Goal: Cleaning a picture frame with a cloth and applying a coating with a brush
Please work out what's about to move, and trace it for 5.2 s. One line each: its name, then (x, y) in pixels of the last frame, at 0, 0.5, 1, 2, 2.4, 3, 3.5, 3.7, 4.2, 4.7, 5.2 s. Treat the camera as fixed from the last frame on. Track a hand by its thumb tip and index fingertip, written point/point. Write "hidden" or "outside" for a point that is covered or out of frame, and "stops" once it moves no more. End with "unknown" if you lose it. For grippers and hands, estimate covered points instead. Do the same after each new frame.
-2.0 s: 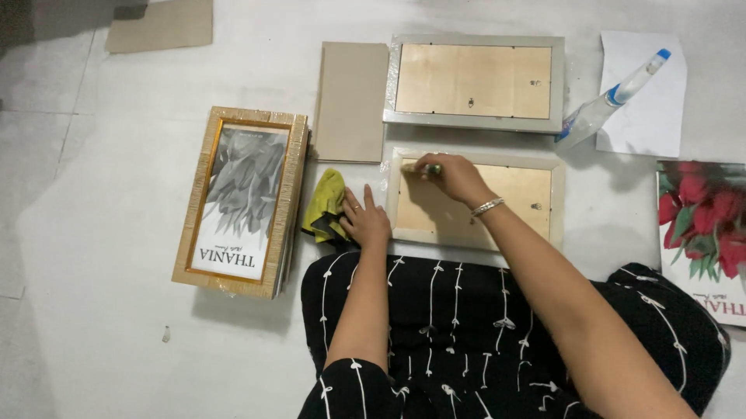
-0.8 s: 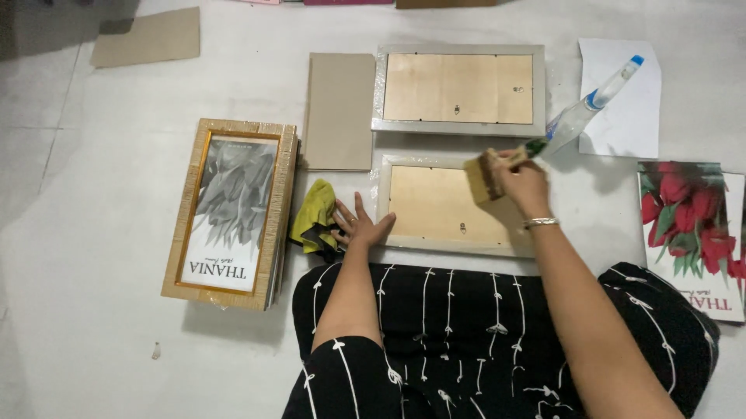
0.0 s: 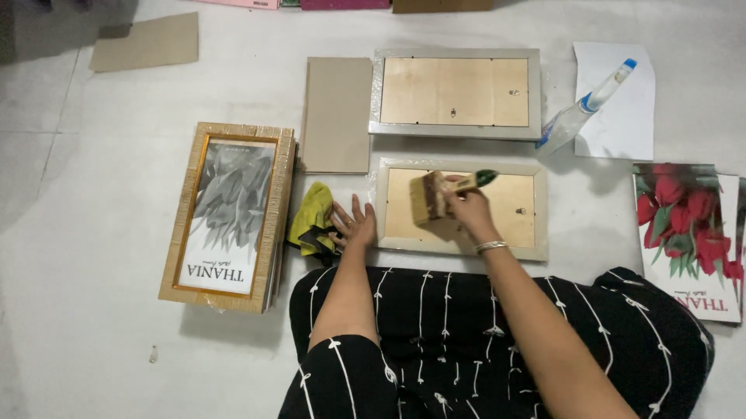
wide paintbrush with green-tipped wooden handle: (444, 191) (492, 195) (475, 210) (531, 221) (523, 233) (489, 224) (464, 208) (462, 205) (438, 216) (433, 189) (434, 145)
right hand: (437, 195)/(446, 192) (479, 196)/(492, 190) (472, 214)/(474, 199) (529, 225)/(532, 209) (527, 228)/(520, 222) (491, 220)/(487, 215) (466, 204)/(461, 196) (460, 201)/(457, 196) (438, 212)/(435, 207) (429, 189)/(428, 180) (432, 156)/(437, 148)

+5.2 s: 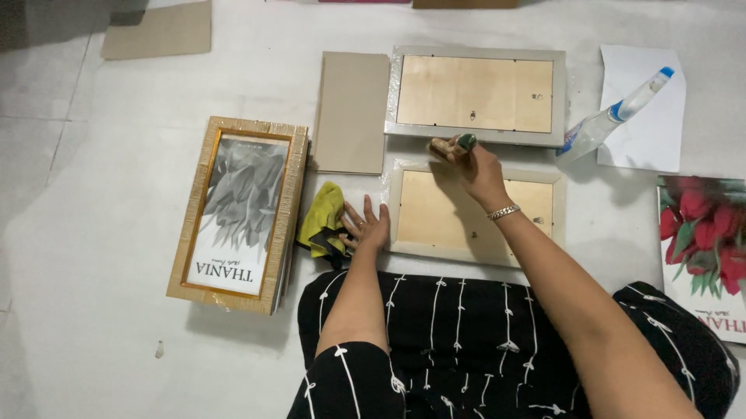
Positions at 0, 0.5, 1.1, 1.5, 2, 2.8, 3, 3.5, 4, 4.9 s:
wide paintbrush with green-tipped wooden handle: (450, 149) (421, 187) (416, 212) (411, 167) (579, 194) (408, 191) (428, 205) (598, 211) (439, 208) (452, 224)
right hand: (447, 161)/(452, 152) (417, 186)/(421, 184) (415, 209)/(418, 202) (405, 166)/(414, 158) (584, 193)/(595, 195) (399, 193)/(410, 190) (427, 206)/(433, 196) (587, 206)/(588, 217) (436, 211)/(439, 202) (449, 228)/(453, 214)

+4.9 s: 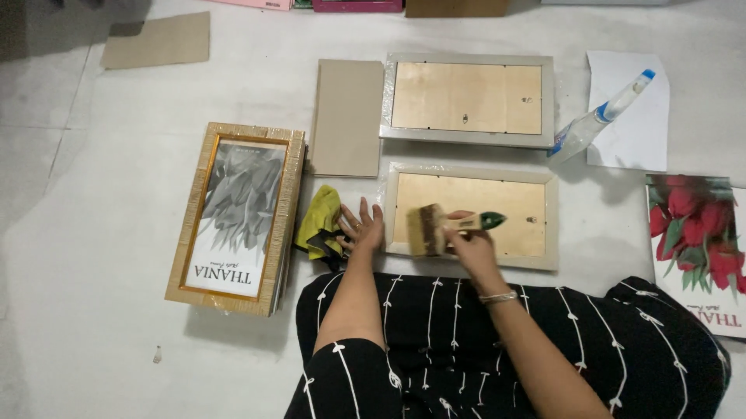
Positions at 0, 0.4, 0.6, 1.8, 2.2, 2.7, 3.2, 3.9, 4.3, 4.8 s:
wide paintbrush with green-tipped wooden handle: (446, 227) (481, 233) (553, 231) (528, 194) (465, 234) (465, 200) (471, 161) (425, 197) (439, 150) (413, 183)
right hand: (444, 230)/(448, 217) (485, 236)/(487, 222) (557, 234)/(560, 220) (528, 190)/(532, 185) (467, 230)/(463, 226) (463, 201)/(462, 187) (465, 162)/(473, 150) (425, 190)/(427, 183) (431, 151)/(441, 148) (414, 186)/(414, 181)

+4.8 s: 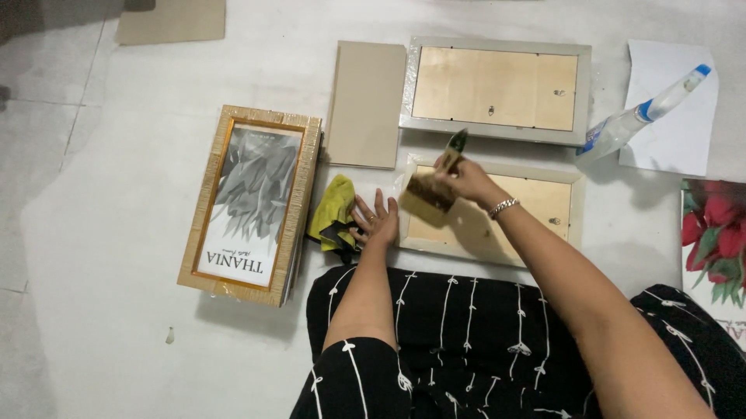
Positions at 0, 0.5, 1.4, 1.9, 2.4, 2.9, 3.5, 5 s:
wide paintbrush with green-tipped wooden handle: (435, 180) (445, 166) (440, 183) (597, 214) (437, 207) (611, 222) (490, 222) (558, 237)
left hand: (391, 197)/(376, 192) (406, 204)/(377, 190) (401, 214)/(376, 191) (396, 203)/(375, 193) stops
right hand: (436, 184)/(436, 178) (442, 163)/(451, 162) (444, 182)/(457, 180) (597, 209)/(612, 212) (436, 210)/(447, 205) (607, 227)/(617, 220) (489, 224)/(498, 213) (566, 238)/(566, 229)

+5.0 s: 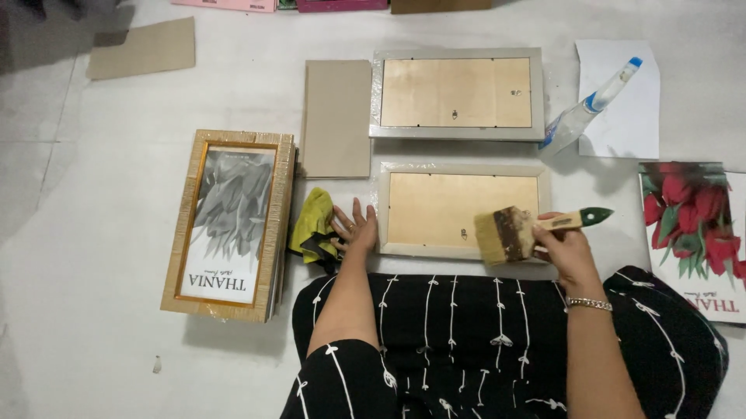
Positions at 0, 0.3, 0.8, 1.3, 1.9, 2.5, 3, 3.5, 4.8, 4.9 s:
wide paintbrush with green-tipped wooden handle: (530, 229) (586, 220) (585, 199) (513, 208) (487, 206) (450, 220) (467, 166) (451, 155) (519, 175) (562, 182)
left hand: (370, 207)/(353, 202) (370, 206)/(353, 200) (371, 205)/(354, 200) (375, 206)/(354, 200) (380, 206)/(357, 200) (369, 203)/(360, 197) (347, 212)/(363, 208) stops
right hand: (537, 230)/(537, 221) (583, 223)/(591, 215) (586, 196)/(595, 191) (515, 204)/(517, 192) (483, 201)/(487, 193) (451, 213)/(453, 204) (464, 169)/(467, 158) (446, 155)/(453, 146) (523, 174)/(534, 173) (563, 179)/(576, 179)

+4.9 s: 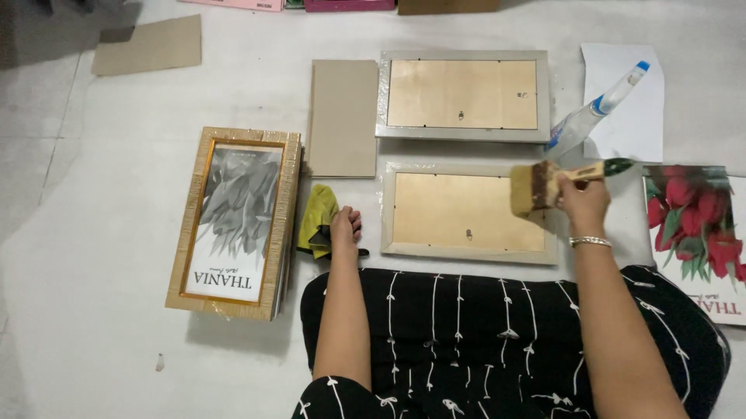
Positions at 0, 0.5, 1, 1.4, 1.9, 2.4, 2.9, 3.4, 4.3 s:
wide paintbrush with green-tipped wooden handle: (559, 180) (470, 195) (418, 208) (572, 209) (455, 219) (433, 231) (592, 210) (585, 168) (467, 224)
right hand: (561, 177)/(573, 178) (470, 202)/(473, 188) (411, 209)/(419, 204) (573, 206)/(579, 208) (451, 227)/(455, 203) (428, 234)/(435, 223) (588, 210)/(593, 207) (583, 169)/(590, 156) (468, 221)/(464, 213)

